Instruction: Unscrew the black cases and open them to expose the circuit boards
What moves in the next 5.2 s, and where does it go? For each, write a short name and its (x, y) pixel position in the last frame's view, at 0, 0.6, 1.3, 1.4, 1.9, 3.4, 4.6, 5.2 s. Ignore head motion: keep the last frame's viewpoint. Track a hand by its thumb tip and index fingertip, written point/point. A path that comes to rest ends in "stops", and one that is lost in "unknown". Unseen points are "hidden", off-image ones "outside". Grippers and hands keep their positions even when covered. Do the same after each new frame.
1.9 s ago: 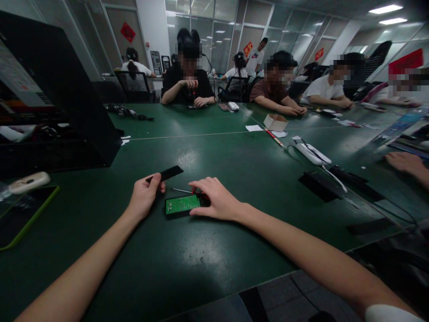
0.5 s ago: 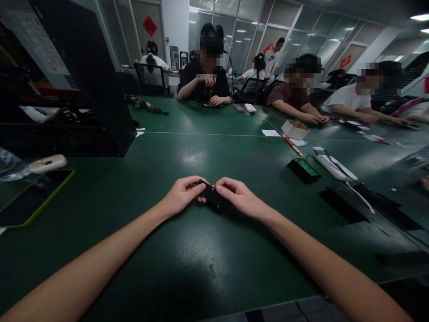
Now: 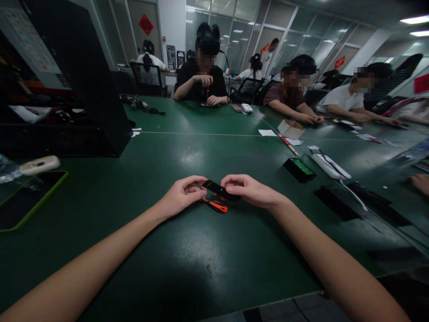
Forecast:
flat black case cover: (221, 190) (299, 162) (297, 163) (297, 163) (297, 163) (296, 162) (298, 166) (300, 167)
left hand: (207, 194)/(209, 183) (207, 193)/(209, 189) (207, 193)/(209, 195) (207, 193)/(209, 195) (207, 194)/(209, 196) (208, 196)/(210, 199) (208, 196)/(211, 200) (203, 189)/(206, 192)
right hand: (225, 188)/(222, 187) (299, 165)/(302, 163) (300, 165)/(301, 163) (300, 165)/(301, 163) (299, 165)/(298, 163) (289, 166)/(293, 156) (302, 167)/(299, 164) (310, 174)/(319, 178)

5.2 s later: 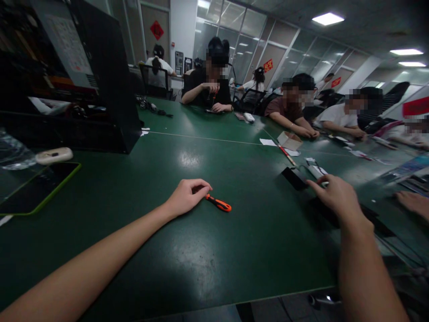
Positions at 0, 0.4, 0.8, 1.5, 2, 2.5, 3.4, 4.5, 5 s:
black case with circuit board: (319, 213) (329, 213) (223, 230) (208, 208) (207, 201) stops
flat black case cover: hidden (332, 208) (223, 223) (208, 202) (208, 195) stops
orange and black screwdriver: (212, 199) (212, 199) (212, 199) (223, 200) (237, 169) (237, 168) (227, 168) stops
left hand: (210, 189)/(212, 192) (205, 180)/(206, 187) (203, 178)/(204, 185) (214, 209)/(217, 197) (213, 200)/(214, 188) (213, 200)/(216, 190) (210, 202)/(213, 189) stops
right hand: (307, 183)/(315, 187) (330, 217)/(340, 222) (237, 240)/(242, 236) (227, 207)/(223, 204) (244, 163)/(241, 166) (240, 162)/(240, 166) (224, 170)/(219, 167) (225, 171)/(212, 164) (221, 166)/(216, 161)

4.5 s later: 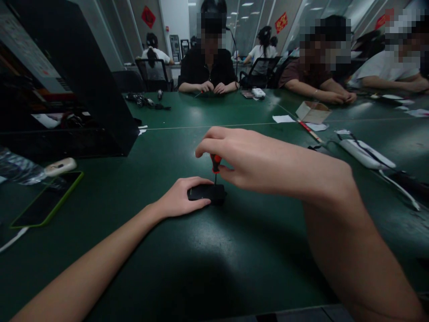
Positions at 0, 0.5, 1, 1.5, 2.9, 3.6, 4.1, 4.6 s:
orange and black screwdriver: (216, 165) (220, 163) (222, 165) (210, 172) (206, 179) (206, 183) (208, 184) (224, 180)
left hand: (210, 201)/(213, 185) (210, 202)/(213, 185) (210, 201)/(213, 185) (212, 200)/(212, 189) (211, 201)/(209, 192) (212, 203)/(210, 191) (208, 206)/(210, 194) (216, 207)/(215, 190)
right hand: (217, 166)/(200, 159) (210, 161)/(206, 155) (216, 160)/(212, 158) (207, 171)/(196, 171) (204, 182)/(188, 180) (208, 182)/(195, 182) (212, 184)/(206, 189) unknown

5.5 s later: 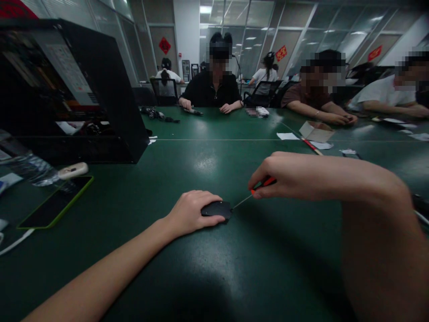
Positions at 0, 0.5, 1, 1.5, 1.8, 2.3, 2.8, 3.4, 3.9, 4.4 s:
orange and black screwdriver: (258, 188) (258, 198) (259, 201) (261, 199) (256, 200) (259, 197) (256, 200) (261, 198) (264, 195) (264, 196)
left hand: (224, 220)/(222, 202) (224, 220)/(221, 203) (224, 215)/(219, 201) (224, 213)/(218, 198) stops
right hand: (256, 195)/(254, 200) (251, 194)/(266, 198) (255, 193)/(276, 202) (255, 192)/(274, 200) (249, 189)/(261, 205) (255, 189)/(268, 201) (248, 189)/(259, 205) (256, 187)/(271, 198) (258, 187)/(274, 198) (258, 186)/(276, 197)

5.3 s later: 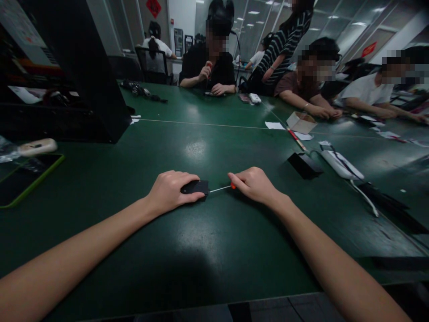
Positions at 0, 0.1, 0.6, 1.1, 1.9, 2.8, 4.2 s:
orange and black screwdriver: (234, 186) (231, 188) (228, 187) (228, 183) (224, 185) (224, 184) (214, 184)
left hand: (204, 195)/(199, 181) (204, 195)/(199, 181) (203, 194)/(199, 180) (203, 193)/(199, 179) (203, 194)/(200, 180) (203, 194)/(200, 179) (188, 193)/(188, 179)
right hand: (227, 176)/(236, 191) (225, 177)/(234, 192) (222, 176)/(229, 192) (223, 173)/(230, 189) (220, 175)/(228, 190) (220, 175)/(230, 190) (212, 187)/(215, 188)

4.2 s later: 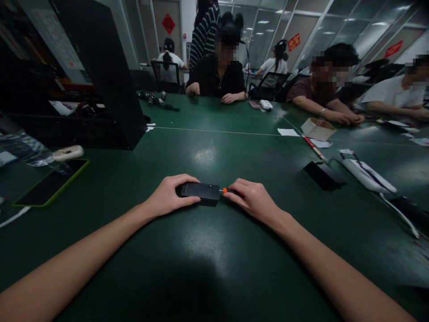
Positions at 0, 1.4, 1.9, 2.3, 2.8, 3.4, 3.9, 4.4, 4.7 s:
black case with circuit board: (200, 197) (198, 194) (198, 194) (198, 194) (198, 194) (197, 196) (279, 187) (361, 213) (373, 220)
flat black case cover: (200, 190) (185, 167) (188, 162) (188, 163) (190, 167) (189, 165) (188, 165) (191, 167) (204, 180)
orange and black screwdriver: (227, 191) (227, 186) (228, 185) (228, 186) (224, 198) (221, 198) stops
left hand: (200, 199)/(200, 185) (180, 164)/(177, 181) (185, 163)/(181, 174) (181, 166)/(183, 172) (184, 171)/(187, 171) (184, 169)/(185, 169) (182, 169)/(183, 168) (183, 170)/(183, 171) (191, 181)/(194, 182)
right hand: (225, 195)/(227, 195) (230, 189)/(230, 188) (233, 191)/(230, 187) (232, 194)/(229, 189) (226, 200)/(223, 189) (201, 207)/(206, 196) (275, 196)/(287, 191) (348, 207)/(371, 212) (295, 187)/(287, 176)

